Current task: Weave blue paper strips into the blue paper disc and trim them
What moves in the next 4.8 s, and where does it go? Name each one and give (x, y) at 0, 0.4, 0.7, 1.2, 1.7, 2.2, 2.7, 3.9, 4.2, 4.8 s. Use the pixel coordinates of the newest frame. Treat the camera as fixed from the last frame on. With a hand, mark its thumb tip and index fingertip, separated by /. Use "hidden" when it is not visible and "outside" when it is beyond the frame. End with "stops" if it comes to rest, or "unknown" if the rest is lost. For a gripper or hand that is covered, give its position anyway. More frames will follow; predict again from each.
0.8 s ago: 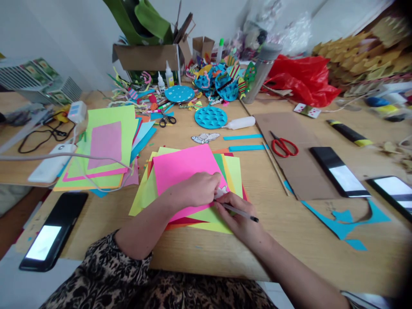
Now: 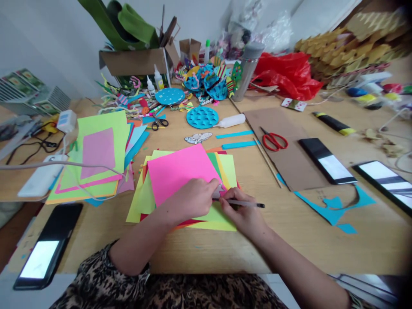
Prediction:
clear pen with black end: (239, 203) (238, 201) (240, 201) (245, 198) (245, 198) (246, 195) (247, 193) stops
left hand: (210, 195)/(213, 193) (211, 194)/(214, 197) (212, 195)/(217, 199) (213, 198)/(214, 204) (213, 202)/(217, 201) (214, 203)/(216, 202) (214, 202)/(217, 201) (215, 202)/(218, 199) stops
right hand: (221, 200)/(224, 205) (222, 200)/(224, 204) (224, 197)/(227, 204) (228, 195)/(232, 202) (225, 197)/(226, 201) (226, 193)/(230, 199) (227, 192)/(231, 198) (227, 189)/(228, 194) (227, 189)/(228, 195) (231, 188)/(233, 195)

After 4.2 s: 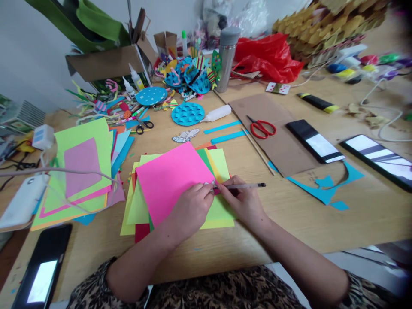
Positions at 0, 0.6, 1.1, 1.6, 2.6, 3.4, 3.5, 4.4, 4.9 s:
clear pen with black end: (239, 186) (242, 184) (244, 184) (246, 183) (243, 183) (242, 183) (242, 183) (258, 187) (250, 169)
left hand: (208, 199)/(214, 195) (208, 200)/(214, 196) (210, 201)/(214, 197) (211, 203)/(214, 198) (211, 202)/(214, 198) (211, 203)/(215, 197) (211, 202)/(215, 197) (202, 200)/(209, 200) (194, 186)/(202, 182)
right hand: (219, 186)/(222, 191) (223, 184)/(226, 191) (225, 183)/(229, 190) (226, 181)/(230, 189) (223, 182)/(226, 187) (223, 181)/(224, 184) (222, 181)/(223, 184) (236, 176)/(233, 173) (226, 167)/(222, 163)

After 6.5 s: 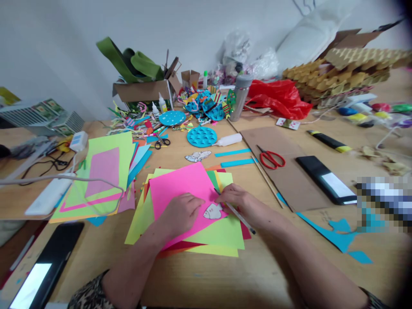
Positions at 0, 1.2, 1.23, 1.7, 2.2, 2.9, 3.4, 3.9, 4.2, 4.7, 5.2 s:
pink paper sheet: (184, 192) (184, 192) (184, 192) (184, 192) (184, 192) (185, 195) (181, 194) (185, 193) (192, 200) (209, 190) (209, 180)
clear pen with black end: (236, 213) (232, 181) (228, 175) (190, 156) (234, 197) (236, 196) (238, 196) (245, 192) (243, 192) (260, 186) (269, 179)
small white paper fish template: (213, 211) (206, 173) (205, 167) (179, 148) stops
left hand: (198, 207)/(205, 205) (196, 201)/(194, 201) (196, 201)/(193, 202) (197, 203)/(194, 208) (199, 205)/(197, 211) (205, 227)/(201, 221) (197, 218)/(200, 219) (200, 217)/(201, 222) (210, 231)/(210, 232) (184, 186)/(174, 170) (189, 186)/(188, 182)
right hand: (224, 206)/(213, 205) (219, 172)/(213, 173) (217, 167)/(211, 168) (187, 148)/(184, 150) (221, 194)/(214, 190) (226, 190)/(220, 189) (226, 187)/(224, 186) (233, 183)/(225, 185) (225, 191)/(230, 192) (236, 183)/(242, 179) (243, 178)/(250, 172)

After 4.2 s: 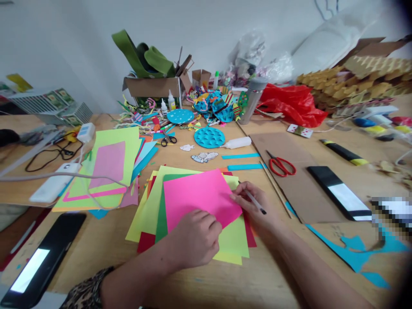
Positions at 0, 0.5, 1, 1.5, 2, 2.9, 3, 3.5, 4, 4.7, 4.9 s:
pink paper sheet: (199, 202) (217, 194) (217, 183) (218, 182) (226, 186) (263, 154) (264, 154) (250, 161) (232, 174) (225, 176) (204, 161)
clear pen with black end: (252, 198) (271, 193) (282, 187) (278, 198) (286, 193) (310, 192) (311, 192) (302, 190) (289, 194) (282, 199) (288, 192)
left hand: (215, 235)/(214, 237) (191, 186)/(181, 169) (197, 188)/(194, 182) (193, 186)/(191, 178) (177, 176)/(189, 179) (191, 183)/(190, 189) (190, 183)/(190, 191) (187, 182)/(183, 203) (192, 182)/(193, 173) (194, 189)/(192, 195) (180, 177)/(178, 173)
right hand: (232, 196)/(237, 196) (245, 188)/(251, 184) (254, 184)/(261, 178) (253, 185)/(253, 184) (256, 182)/(260, 182) (281, 172)/(288, 178) (281, 172)/(289, 179) (273, 174)/(279, 176) (260, 179)/(264, 181) (256, 182)/(256, 184) (272, 174)/(265, 178)

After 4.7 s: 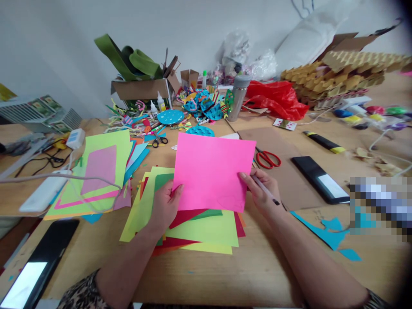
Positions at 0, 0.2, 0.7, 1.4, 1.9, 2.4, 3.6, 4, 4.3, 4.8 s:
pink paper sheet: (212, 172) (191, 159) (194, 164) (222, 170) (267, 140) (266, 141) (273, 139) (256, 148) (245, 154) (226, 164)
clear pen with black end: (265, 189) (270, 181) (268, 183) (268, 184) (307, 182) (306, 183) (313, 185) (300, 183) (290, 181) (273, 181)
left hand: (183, 186)/(182, 192) (168, 175)/(167, 172) (167, 177)/(165, 174) (181, 183)/(180, 181) (173, 180)/(173, 184) (181, 188)/(176, 192) (214, 269)/(201, 263) (227, 300)/(201, 276) (214, 262)/(223, 244) (166, 176)/(177, 174)
right hand: (241, 175)/(242, 177) (255, 166)/(249, 171) (261, 170)/(242, 172) (246, 172)/(246, 168) (277, 163)/(284, 162) (277, 164)/(284, 164) (282, 164)/(287, 162) unknown

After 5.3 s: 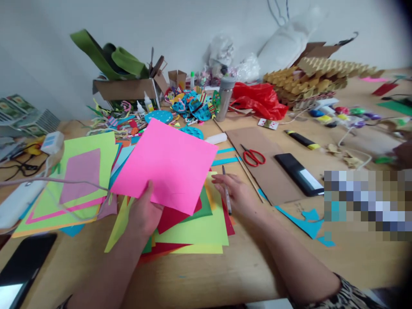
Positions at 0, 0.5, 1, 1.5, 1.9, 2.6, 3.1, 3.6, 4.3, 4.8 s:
pink paper sheet: (167, 166) (168, 163) (170, 164) (164, 162) (174, 168) (176, 170) (176, 170) (178, 170) (180, 171) (181, 172)
clear pen with black end: (227, 191) (214, 189) stops
red-handled scissors: (252, 156) (248, 156) (247, 153) (215, 222) (212, 220) (208, 219) (207, 219) (206, 218) stops
left hand: (155, 182)/(152, 173) (151, 178)/(149, 170) (151, 177)/(151, 170) (144, 176)/(145, 170) (152, 178)/(155, 174) (155, 180)/(158, 174) (154, 180)/(158, 174) (156, 181)/(159, 174) (158, 182)/(162, 174) (159, 182)/(163, 174)
right hand: (217, 189)/(211, 180) (248, 159)/(251, 157) (247, 156)/(247, 155) (212, 222)/(219, 220) (206, 222)/(215, 221) (204, 221)/(213, 220) (204, 222)/(214, 219) (202, 222)/(213, 219) stops

